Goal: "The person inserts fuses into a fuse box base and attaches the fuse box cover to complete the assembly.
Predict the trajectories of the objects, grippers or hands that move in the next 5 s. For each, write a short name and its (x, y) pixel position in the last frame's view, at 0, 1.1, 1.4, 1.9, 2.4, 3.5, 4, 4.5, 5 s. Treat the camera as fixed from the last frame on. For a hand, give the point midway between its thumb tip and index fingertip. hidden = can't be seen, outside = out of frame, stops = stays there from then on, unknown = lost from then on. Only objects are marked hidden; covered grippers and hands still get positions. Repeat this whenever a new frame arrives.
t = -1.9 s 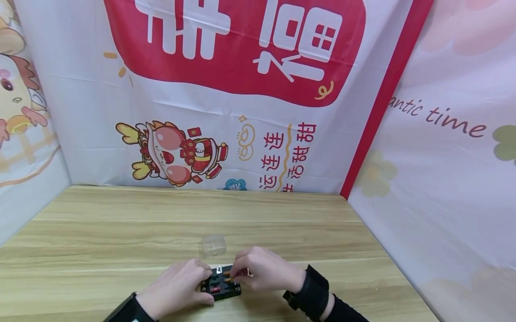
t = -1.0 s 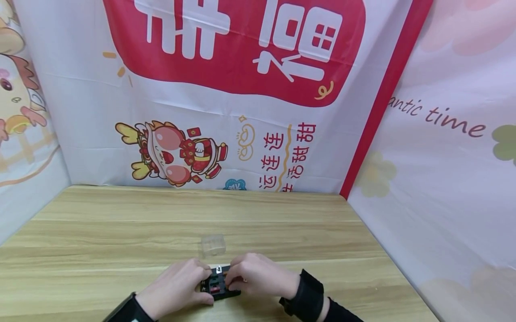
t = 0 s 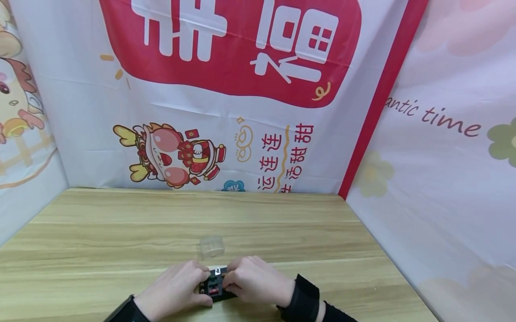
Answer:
right hand: (223, 289) (223, 288) (224, 288) (228, 287) (224, 289) (235, 288) (231, 287) (228, 288) (227, 290)

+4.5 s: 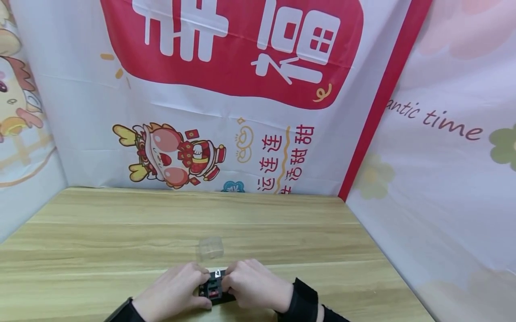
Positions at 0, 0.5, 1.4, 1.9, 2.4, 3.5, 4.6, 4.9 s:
left hand: (208, 298) (207, 299) (207, 299) (207, 299) (208, 295) (197, 248) (202, 252) (204, 253)

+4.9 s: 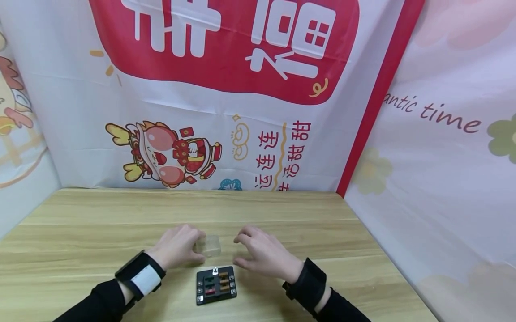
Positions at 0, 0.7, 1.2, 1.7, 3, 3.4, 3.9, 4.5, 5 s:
clear plastic fuse box cover: (207, 246) (207, 248) (207, 246) (208, 247) (218, 259) (218, 259) (218, 262) (219, 271) (218, 277)
left hand: (201, 252) (197, 254) (198, 250) (200, 249) (210, 259) (209, 260) (210, 263) (211, 272) (212, 277)
right hand: (231, 251) (232, 254) (231, 252) (230, 248) (224, 258) (224, 260) (223, 262) (223, 270) (221, 277)

